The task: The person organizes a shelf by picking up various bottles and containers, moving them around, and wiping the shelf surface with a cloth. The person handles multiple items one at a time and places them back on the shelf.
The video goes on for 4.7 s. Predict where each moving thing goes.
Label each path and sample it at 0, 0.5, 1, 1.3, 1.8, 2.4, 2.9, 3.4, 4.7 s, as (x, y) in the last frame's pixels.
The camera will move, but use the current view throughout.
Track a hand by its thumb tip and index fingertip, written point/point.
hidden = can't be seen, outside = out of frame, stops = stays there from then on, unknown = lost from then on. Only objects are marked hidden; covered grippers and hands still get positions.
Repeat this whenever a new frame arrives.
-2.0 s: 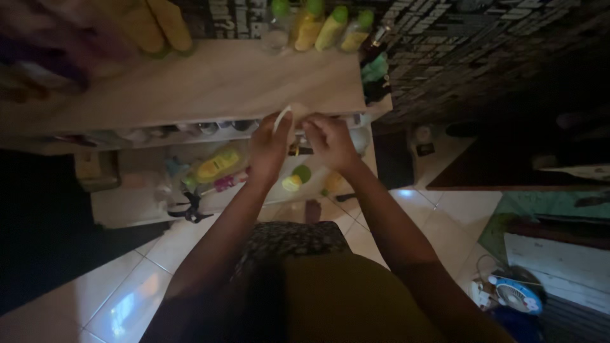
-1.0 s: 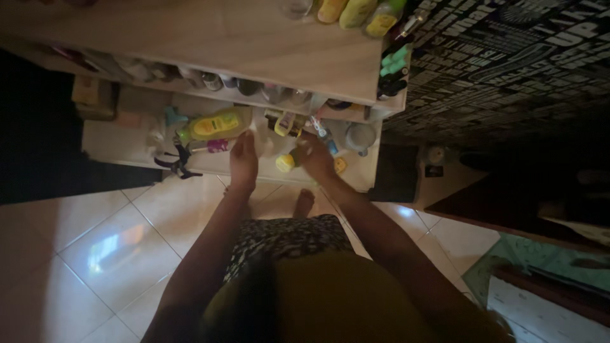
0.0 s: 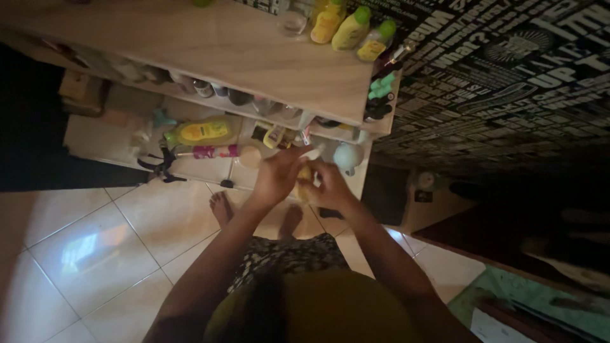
white wipe: (310, 155) (303, 91) (284, 99) (281, 94) (265, 94) (265, 85) (271, 91) hidden hidden
small baby oil bottle with orange label and green cap: (305, 181) (290, 146) (250, 85) (262, 79) (285, 79) (284, 77) (274, 71) (227, 113) outside
left hand: (303, 162)/(306, 148) (289, 120)/(295, 102) (273, 106)/(292, 103) (277, 106)/(291, 100) (258, 97)/(262, 74) (296, 134)/(285, 100) (299, 141)/(286, 103) (271, 148)/(264, 126) (170, 134)/(164, 118)
right hand: (299, 182)/(301, 164) (318, 116)/(311, 88) (322, 71)/(305, 54) (331, 72)/(320, 57) (343, 81)/(336, 69) (353, 79)/(335, 57) (345, 66)/(329, 42) (282, 133)/(288, 116) (214, 126)/(216, 109)

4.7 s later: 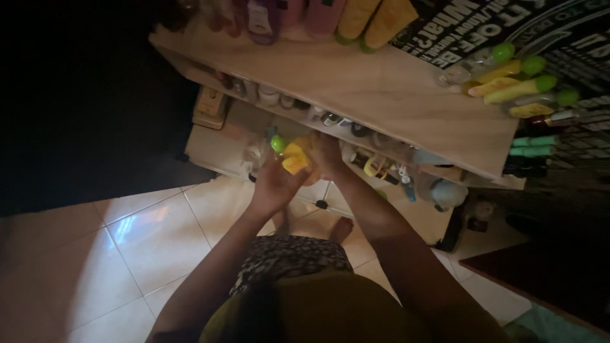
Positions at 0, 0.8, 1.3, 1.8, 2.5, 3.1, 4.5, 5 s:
small baby oil bottle with orange label and green cap: (295, 160) (385, 157) (401, 127) (393, 152) (367, 133) (371, 127) (383, 158) (416, 172)
large yellow baby wash bottle with green cap: (305, 149) (401, 158) (426, 164) (420, 147) (394, 155) (404, 151) (416, 191) (461, 202)
amber shampoo bottle with green cap: (500, 74) (500, 74) (500, 74) (500, 74) (491, 84) (596, 140) (514, 98) (514, 98)
left hand: (307, 171)/(300, 154) (390, 165)/(396, 157) (413, 135)/(411, 129) (405, 156)/(399, 148) (377, 138)/(373, 143) (379, 130)/(376, 137) (395, 163)/(385, 172) (424, 182)/(413, 174)
right hand: (307, 147)/(311, 131) (370, 189)/(379, 163) (385, 182)/(405, 151) (377, 175)/(411, 143) (511, 82)/(529, 66) outside (417, 162)/(411, 148) (465, 191)/(456, 179)

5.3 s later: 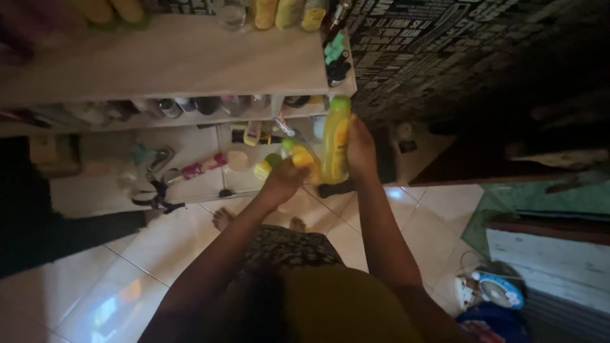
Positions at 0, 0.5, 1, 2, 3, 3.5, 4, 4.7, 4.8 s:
white wipe: hidden hidden (300, 172) (309, 142) (266, 91) (261, 99) (240, 100) hidden hidden
small baby oil bottle with orange label and green cap: (303, 160) (307, 177) (293, 153) stops
large yellow baby wash bottle with green cap: (335, 141) (348, 189) (347, 195) (325, 182) (296, 147) (288, 148) (274, 146) (259, 144) (259, 144)
left hand: (309, 166)/(304, 164) (313, 171)/(311, 185) (308, 175)/(296, 164) (306, 156)/(296, 133) (273, 132)/(267, 109) (267, 136)/(259, 115) (251, 136)/(236, 113) (240, 133)/(234, 111) (239, 133)/(233, 112)
right hand: (354, 120)/(342, 123) (368, 168)/(352, 167) (354, 177)/(347, 169) (325, 158)/(327, 124) (296, 113)/(298, 84) (288, 112)/(289, 85) (279, 110)/(277, 81) (270, 108)/(264, 83) (271, 107)/(264, 87)

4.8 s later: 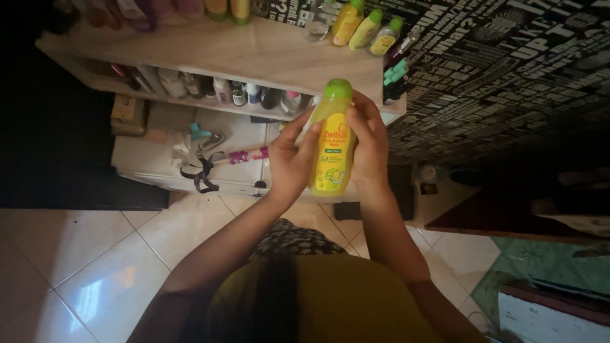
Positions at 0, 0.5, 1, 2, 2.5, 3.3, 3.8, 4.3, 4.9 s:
white wipe: hidden hidden (326, 115) (277, 134) (292, 129) (288, 126) (299, 122) (222, 108) (214, 116)
large yellow baby wash bottle with green cap: (332, 141) (325, 137) (298, 138) (247, 120) (271, 149) (261, 131) (255, 123) (234, 135) (218, 129)
left hand: (318, 127)/(315, 110) (323, 130)/(315, 109) (298, 128)/(284, 109) (228, 96)/(251, 93) (259, 134)/(281, 126) (245, 115)/(264, 112) (238, 105)/(255, 104) (201, 107)/(239, 92) (186, 103)/(206, 80)
right hand: (353, 110)/(347, 93) (345, 105)/(335, 97) (348, 113)/(341, 112) (294, 129)/(290, 116) (295, 119)/(294, 113) (288, 124)/(290, 120) (308, 109)/(318, 107) (199, 177)/(225, 120) (201, 172)/(215, 137)

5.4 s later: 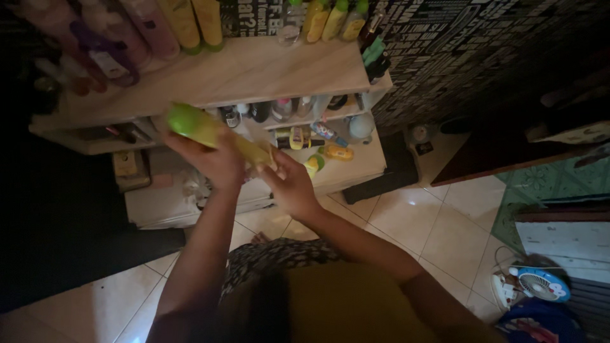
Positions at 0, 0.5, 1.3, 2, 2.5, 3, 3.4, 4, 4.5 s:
white wipe: (268, 158) (288, 159) (331, 97) (336, 98) (310, 106) (269, 148) (235, 172) (273, 149) (259, 138)
large yellow baby wash bottle with green cap: (215, 135) (273, 136) (266, 14) (263, 17) (264, 26) stops
small yellow bottle with purple cap: (296, 138) (296, 138) (296, 138) (296, 138) (296, 138) (296, 138) (292, 142) (290, 137) (278, 137)
left hand: (221, 128)/(177, 115) (283, 138)/(266, 120) (266, 3)/outside (272, 5)/outside (310, 114)/(292, 98) (270, 154)/(264, 147) (246, 170)/(229, 172) (250, 157)/(249, 143) (245, 129)/(252, 132)
right hand: (260, 169)/(263, 144) (296, 148)/(294, 146) (353, 76)/(341, 71) (356, 80)/(344, 74) (313, 114)/(310, 103) (295, 136)/(300, 135) (284, 139)/(292, 117) (290, 141)/(295, 138) (277, 139)/(275, 131)

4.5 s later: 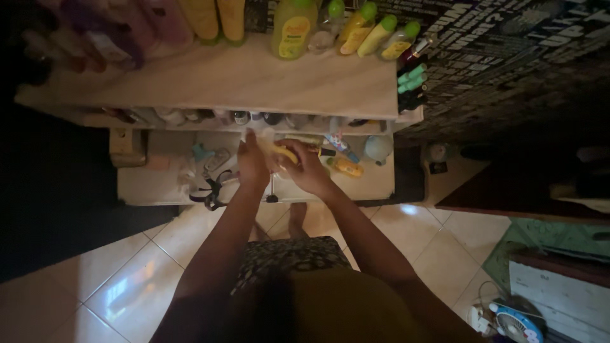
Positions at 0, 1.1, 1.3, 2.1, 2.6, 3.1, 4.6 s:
white wipe: (264, 143) (272, 153) (274, 154) hidden hidden hidden hidden
small yellow bottle with purple cap: (284, 152) (285, 173) (284, 174) (326, 149) (351, 115) (350, 120) (381, 139)
pale yellow lotion bottle with green cap: (376, 36) (376, 36) (376, 36) (376, 36) (376, 36) (376, 36) (397, 102)
left hand: (251, 132)/(259, 134) (265, 148)/(268, 137) (269, 152)/(267, 135) (305, 132)/(294, 121) (334, 101)/(333, 105) (335, 104)/(330, 107) (387, 143)/(374, 118)
right hand: (281, 156)/(282, 144) (306, 153)/(292, 169) (308, 150)/(292, 167) (342, 138)/(328, 149) (400, 60)/(402, 38) (404, 24)/outside (439, 53)/(440, 51)

